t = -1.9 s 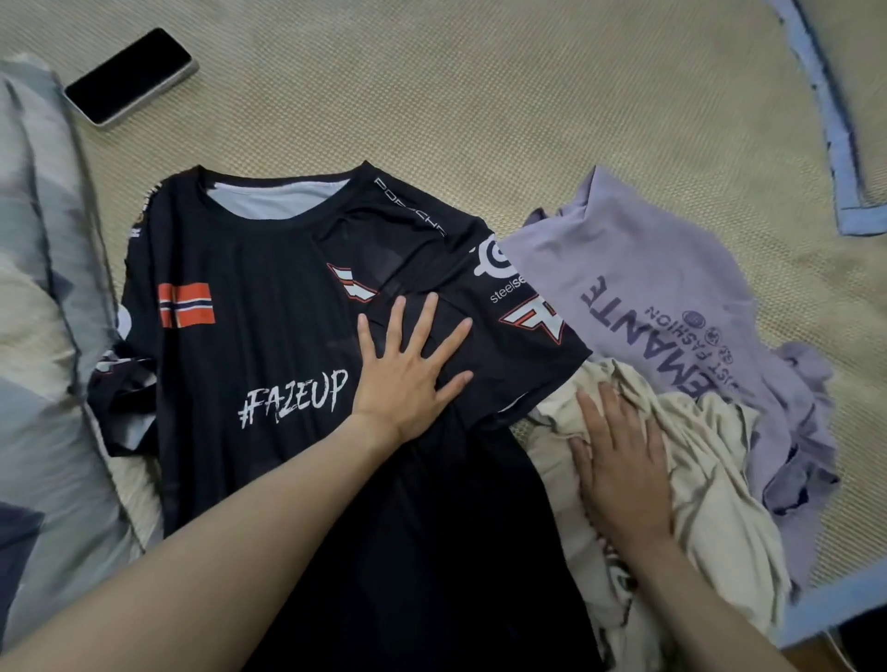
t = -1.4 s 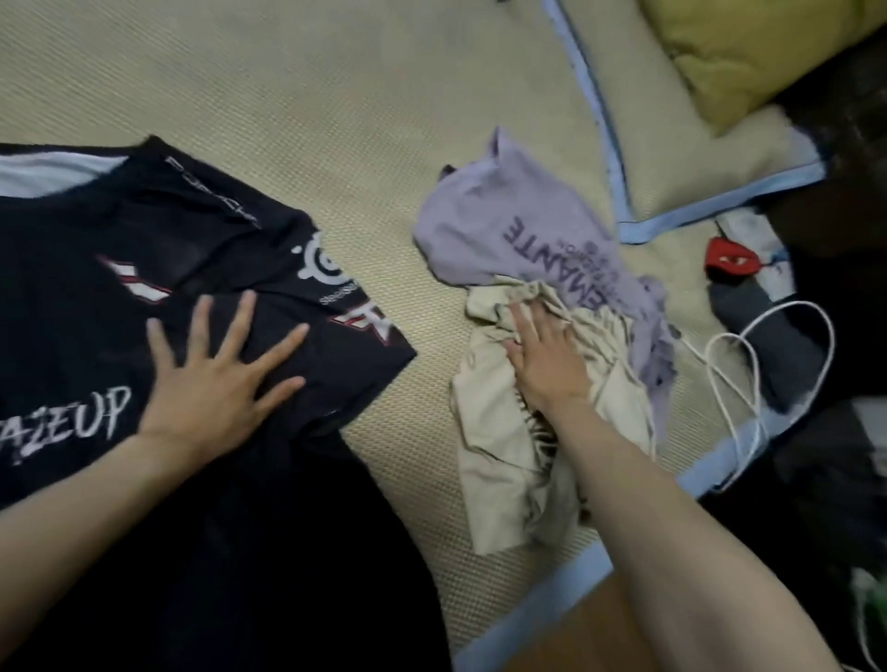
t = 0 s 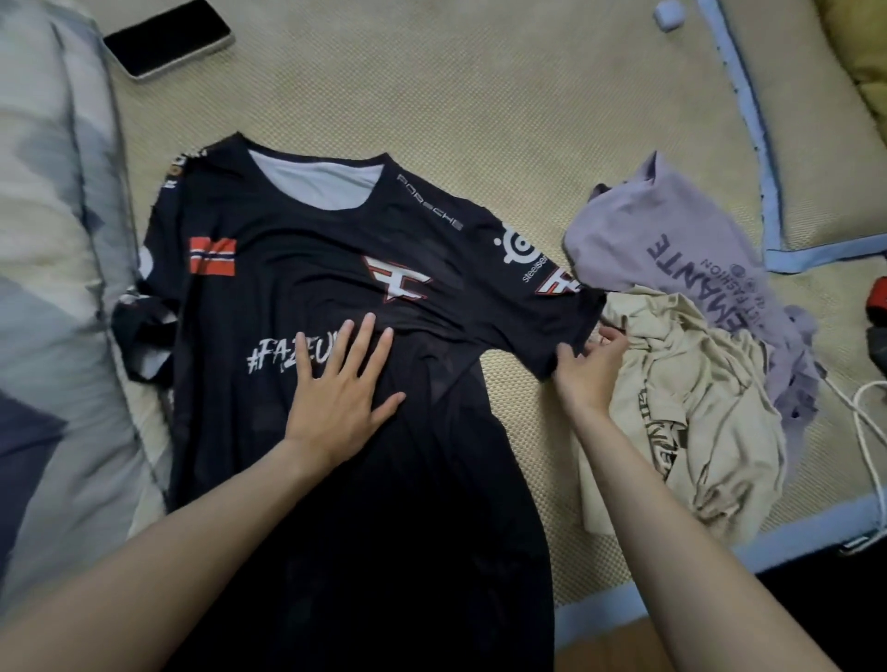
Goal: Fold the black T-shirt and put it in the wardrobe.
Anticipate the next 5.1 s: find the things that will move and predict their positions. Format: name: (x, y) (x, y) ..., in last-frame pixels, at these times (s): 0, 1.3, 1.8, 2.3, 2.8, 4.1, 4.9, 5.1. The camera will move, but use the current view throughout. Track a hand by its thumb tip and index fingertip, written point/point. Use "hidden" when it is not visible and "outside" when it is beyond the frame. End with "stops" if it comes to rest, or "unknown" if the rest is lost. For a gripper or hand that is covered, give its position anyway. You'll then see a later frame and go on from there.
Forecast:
black printed T-shirt: (353, 423) (336, 442) (303, 436) (402, 419) (410, 413) (435, 404) (428, 452) (429, 495)
left hand: (401, 394)/(382, 332) (98, 296)/(107, 278) (32, 230)/(55, 177) (279, 255)/(315, 210) (260, 255)/(287, 224) (396, 191)/(387, 141) (328, 615)/(310, 602) (329, 637)/(322, 640)
right hand: (559, 342)/(595, 332) (266, 382)/(271, 371) (2, 289)/(91, 235) (452, 301)/(466, 276) (498, 309)/(505, 307) (582, 297)/(601, 307) (502, 566)/(534, 538) (421, 612)/(432, 604)

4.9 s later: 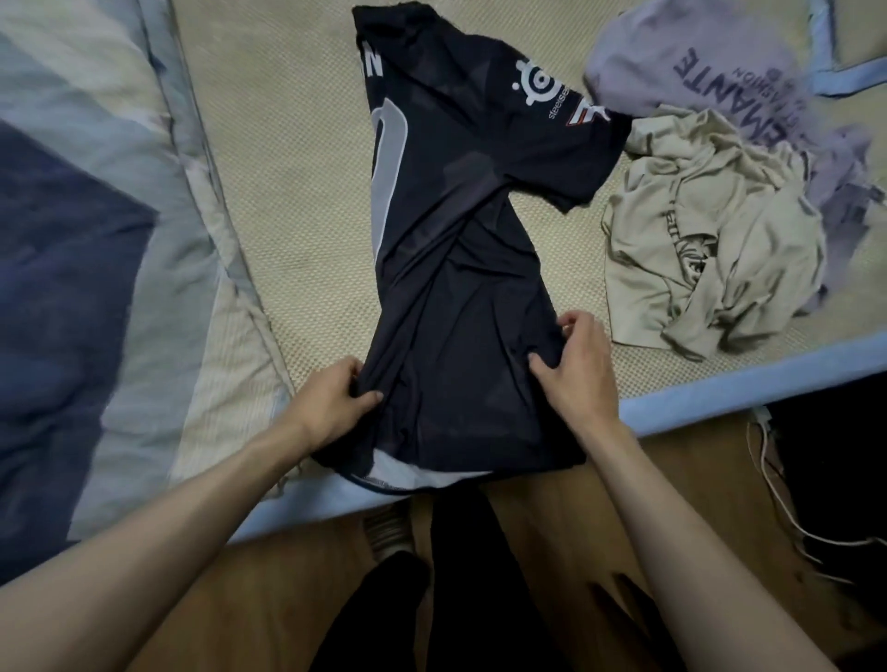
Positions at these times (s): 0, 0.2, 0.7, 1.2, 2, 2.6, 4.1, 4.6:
black printed T-shirt: (457, 249) (458, 263) (467, 278) (467, 270) (471, 264) (471, 261) hidden hidden
left hand: (380, 392)/(364, 382) (380, 378)/(375, 384) (450, 436)/(439, 452) (450, 437)/(413, 407) (418, 441)/(407, 460) (378, 368)/(375, 390) unknown
right hand: (532, 356)/(560, 328) (459, 377)/(469, 377) (468, 365)/(473, 365) (535, 372)/(540, 368) (555, 381)/(569, 387) (530, 314)/(554, 319) unknown

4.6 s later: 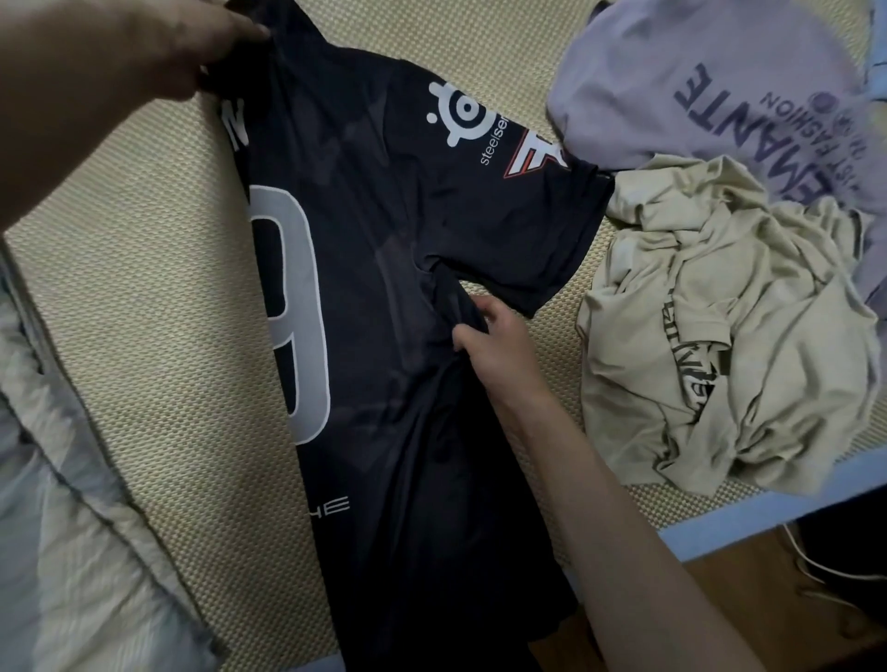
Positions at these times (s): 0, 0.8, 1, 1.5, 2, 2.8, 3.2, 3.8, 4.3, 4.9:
black printed T-shirt: hidden (387, 335) (389, 333) (390, 342) (392, 349) (399, 348) (376, 338) (333, 199) (381, 376) (373, 402)

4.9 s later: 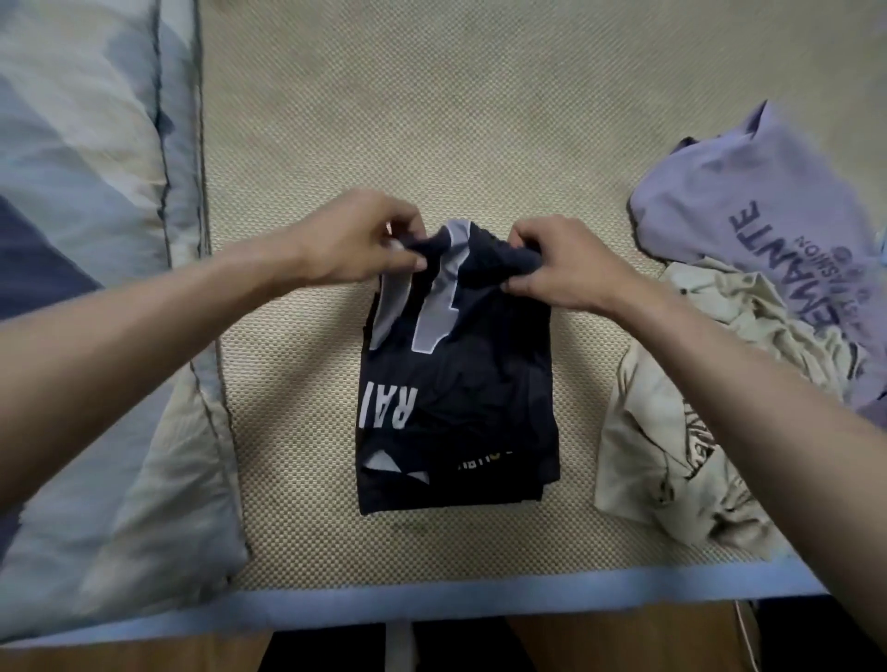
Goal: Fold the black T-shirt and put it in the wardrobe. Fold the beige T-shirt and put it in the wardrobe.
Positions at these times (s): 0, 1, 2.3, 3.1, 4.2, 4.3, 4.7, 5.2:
black printed T-shirt: (457, 371) (460, 448) hidden hidden hidden hidden hidden hidden
left hand: (423, 261)/(416, 252) (432, 408)/(412, 393) unknown
right hand: (510, 285)/(529, 265) (484, 409)/(522, 403) unknown

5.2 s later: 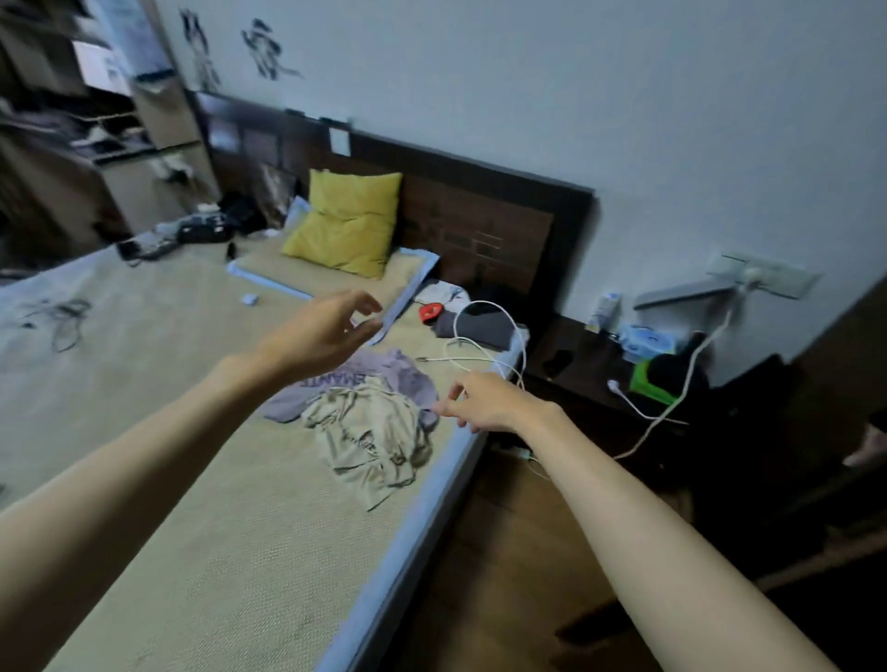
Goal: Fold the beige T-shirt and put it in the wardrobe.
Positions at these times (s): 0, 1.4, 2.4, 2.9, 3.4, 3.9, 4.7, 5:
beige Harry Potter T-shirt: (367, 436) (344, 402) (138, 309) (35, 366) (38, 372) (8, 346) outside (42, 293)
left hand: (379, 322)/(374, 312) (279, 385)/(274, 394) (101, 272)/(84, 245) outside outside outside outside outside
right hand: (431, 404)/(465, 418) (297, 392)/(312, 401) outside/(22, 206) outside (28, 218)/(63, 228) outside outside outside

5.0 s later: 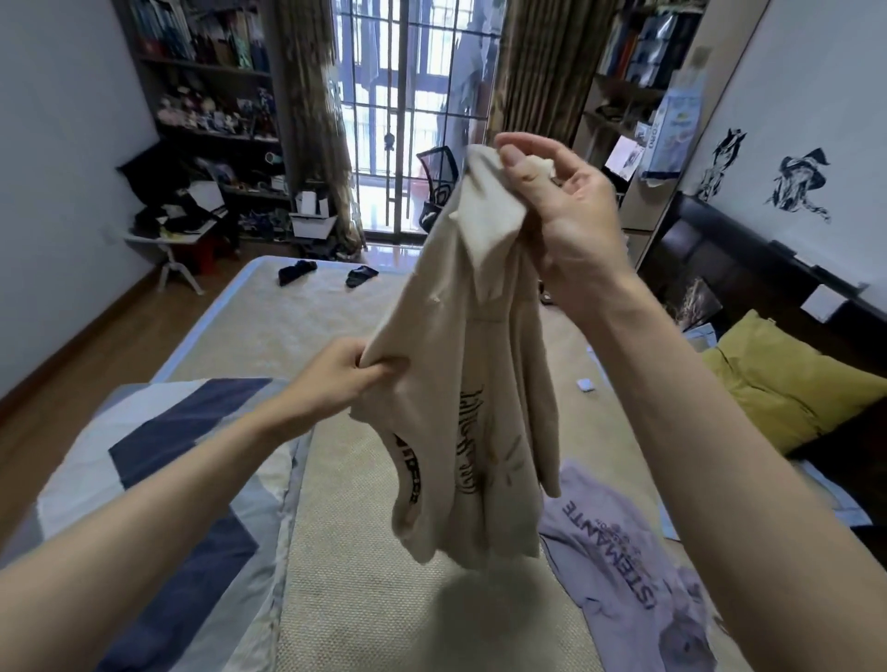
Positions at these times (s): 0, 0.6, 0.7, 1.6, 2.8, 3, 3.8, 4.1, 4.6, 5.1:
beige Harry Potter T-shirt: (464, 374) (391, 427) (391, 431) (440, 446) (192, 603) outside outside outside outside hidden
left hand: (405, 365)/(396, 379) (528, 237)/(500, 245) (512, 237)/(485, 246) (348, 324)/(354, 345) (32, 185)/(65, 281) outside outside outside outside unknown
right hand: (505, 163)/(500, 153) (434, 266)/(445, 233) (434, 275)/(429, 258) (530, 314)/(532, 324) (327, 485)/(307, 488) (398, 441)/(358, 471) (452, 445)/(439, 454) (531, 503)/(472, 514) (592, 408)/(530, 427) outside

